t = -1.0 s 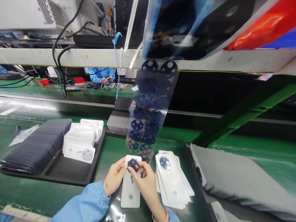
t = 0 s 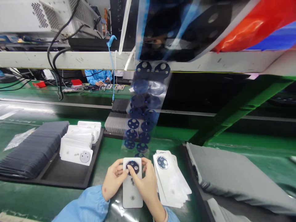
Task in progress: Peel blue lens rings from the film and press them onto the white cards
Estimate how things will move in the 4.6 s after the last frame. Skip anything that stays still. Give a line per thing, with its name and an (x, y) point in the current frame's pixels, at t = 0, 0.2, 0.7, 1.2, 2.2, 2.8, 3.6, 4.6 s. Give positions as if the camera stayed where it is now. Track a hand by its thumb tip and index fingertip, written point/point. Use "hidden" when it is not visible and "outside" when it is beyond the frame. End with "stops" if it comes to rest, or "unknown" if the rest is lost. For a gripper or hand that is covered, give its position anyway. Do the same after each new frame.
white card: (132, 184) (131, 179) (131, 181) (134, 182) (164, 174) (164, 175) (168, 173) (168, 173)
blue lens ring: (133, 167) (129, 164) (129, 164) (134, 169) (165, 161) stops
white card: (77, 154) (77, 154) (77, 154) (77, 154) (77, 157) (70, 160) (113, 184) (122, 192)
clear film strip with blue rings: (144, 116) (144, 116) (144, 116) (144, 116) (144, 116) (144, 116) (142, 122) (143, 119)
left hand: (131, 168)/(129, 162) (130, 168)/(125, 160) (130, 170)/(125, 161) (132, 172)/(131, 165) (84, 161)/(85, 150) (87, 153)/(83, 150) (118, 166)/(125, 163) (128, 180)/(128, 179)
right hand: (131, 166)/(139, 160) (131, 168)/(133, 162) (133, 164)/(137, 176) (136, 163)/(139, 174) (169, 155)/(178, 151) (165, 155)/(168, 152) (137, 174)/(140, 160) (144, 166)/(139, 165)

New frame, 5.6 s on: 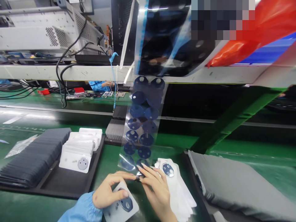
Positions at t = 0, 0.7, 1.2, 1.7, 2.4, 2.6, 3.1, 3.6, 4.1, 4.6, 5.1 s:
white card: (119, 206) (111, 181) (127, 198) (129, 198) (130, 197) (130, 197) (129, 197) (130, 194) (132, 195) (132, 196) (130, 200)
blue lens ring: (140, 178) (136, 182) (128, 185) (129, 181) (130, 180) (129, 180) (130, 180) (129, 177) (129, 176) (129, 177) (132, 182)
left hand: (129, 192)/(130, 192) (107, 164)/(109, 164) (121, 168)/(125, 175) (125, 170)/(132, 171) (125, 171)/(132, 169) (126, 171)/(132, 170) (127, 173)/(133, 170) (131, 180)/(131, 169) (130, 180)/(131, 169) (129, 183)/(130, 168) (131, 188)/(133, 173)
right hand: (144, 178)/(140, 183) (140, 178)/(144, 180) (132, 182)/(136, 184) (132, 179)/(135, 181) (131, 178)/(135, 180) (131, 178)/(135, 180) (132, 177)/(135, 179) (132, 179)/(136, 174) (133, 177)/(136, 167) (135, 176)/(138, 167) (128, 184)/(134, 172)

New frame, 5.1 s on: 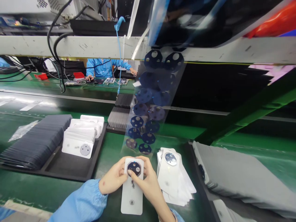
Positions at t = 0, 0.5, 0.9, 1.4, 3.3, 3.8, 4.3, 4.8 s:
white card: (133, 186) (130, 184) (132, 188) (139, 194) hidden (185, 188) (188, 183) (195, 173)
blue lens ring: (134, 169) (133, 171) (131, 168) (135, 168) hidden (163, 153) (170, 156) (180, 161)
white card: (77, 147) (77, 147) (77, 147) (77, 147) (95, 170) (106, 155) (106, 141) (126, 162)
left hand: (134, 175)/(136, 161) (127, 179)/(134, 162) (128, 176)/(132, 160) (136, 177)/(135, 162) (92, 157)/(96, 154) (106, 149)/(104, 139) (108, 136)/(110, 133) (129, 153)/(131, 151)
right hand: (131, 171)/(136, 160) (132, 176)/(134, 161) (137, 169)/(134, 159) (134, 168)/(138, 162) unknown

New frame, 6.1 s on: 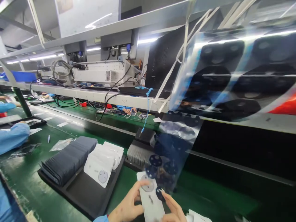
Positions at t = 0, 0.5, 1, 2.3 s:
white card: (151, 199) (127, 187) outside outside
left hand: (148, 209)/(149, 183) (121, 176)/(118, 167) (159, 214)/(151, 189) (154, 216)/(153, 192)

